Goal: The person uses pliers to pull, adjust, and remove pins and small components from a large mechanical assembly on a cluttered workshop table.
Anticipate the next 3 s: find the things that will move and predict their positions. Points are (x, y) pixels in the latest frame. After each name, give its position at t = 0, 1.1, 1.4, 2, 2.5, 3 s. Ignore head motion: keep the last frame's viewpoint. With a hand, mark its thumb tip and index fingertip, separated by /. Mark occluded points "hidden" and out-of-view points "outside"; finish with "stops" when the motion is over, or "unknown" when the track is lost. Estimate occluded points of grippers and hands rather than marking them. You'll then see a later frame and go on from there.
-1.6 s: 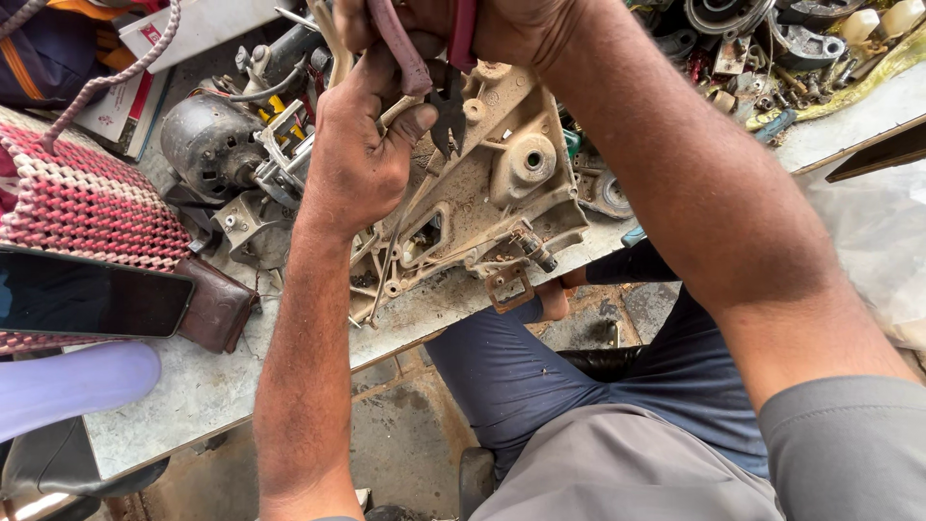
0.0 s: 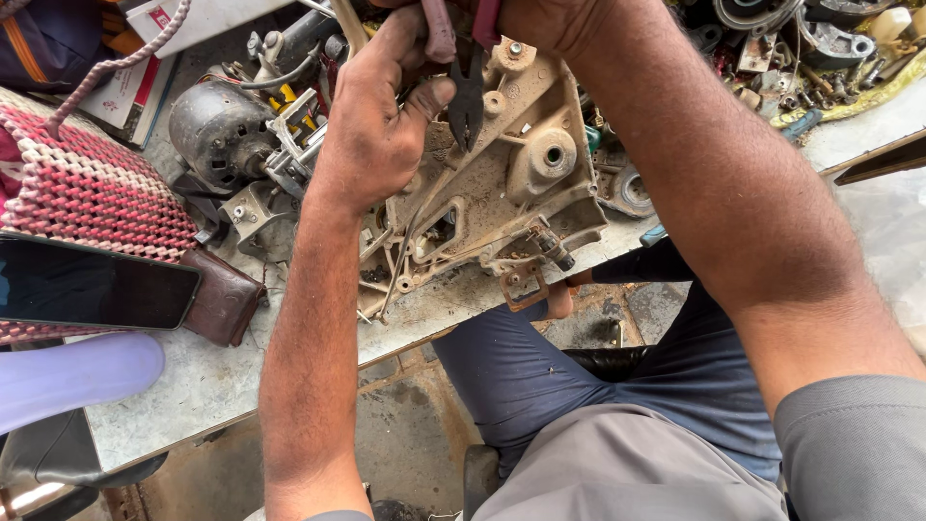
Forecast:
pliers with red and pink handles: (463, 58) (488, 44) (516, 53) (596, 64) (616, 53) (633, 156)
left hand: (455, 85)/(457, 27) (496, 105)/outside (533, 87)/outside (543, 114)/(524, 39) (409, 177)/(369, 114) (424, 190)/(409, 176)

